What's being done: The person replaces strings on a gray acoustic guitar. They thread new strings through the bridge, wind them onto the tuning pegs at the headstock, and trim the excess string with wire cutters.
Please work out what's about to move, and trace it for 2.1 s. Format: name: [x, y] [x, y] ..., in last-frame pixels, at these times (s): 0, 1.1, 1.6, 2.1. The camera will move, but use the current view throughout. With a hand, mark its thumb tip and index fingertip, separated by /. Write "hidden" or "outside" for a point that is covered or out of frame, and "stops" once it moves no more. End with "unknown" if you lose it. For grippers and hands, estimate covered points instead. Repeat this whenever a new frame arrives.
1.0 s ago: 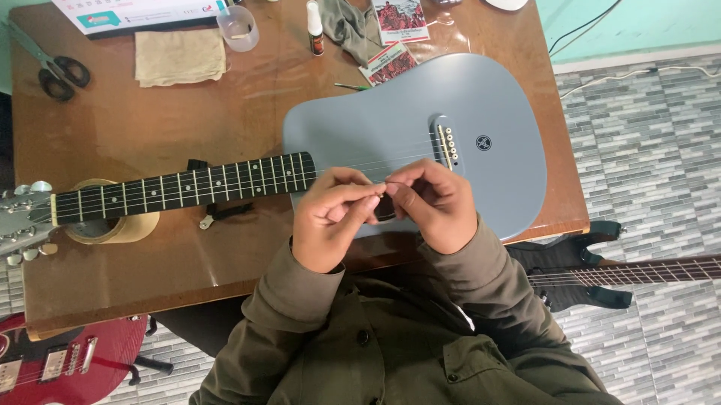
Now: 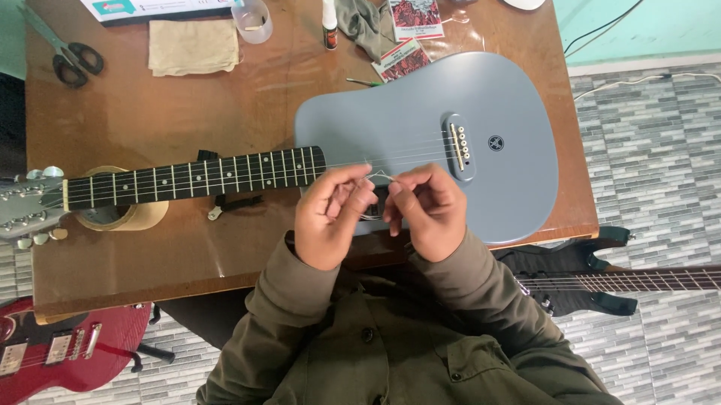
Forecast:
coiled guitar string: [380, 191] [367, 193] [375, 183] [376, 170]
left hand: [366, 187]/[366, 165] [357, 181]/[371, 166] [359, 193]/[362, 165] [349, 181]/[351, 172]
right hand: [397, 187]/[395, 187] [380, 188]/[374, 187] [409, 179]/[391, 171] [407, 173]/[404, 169]

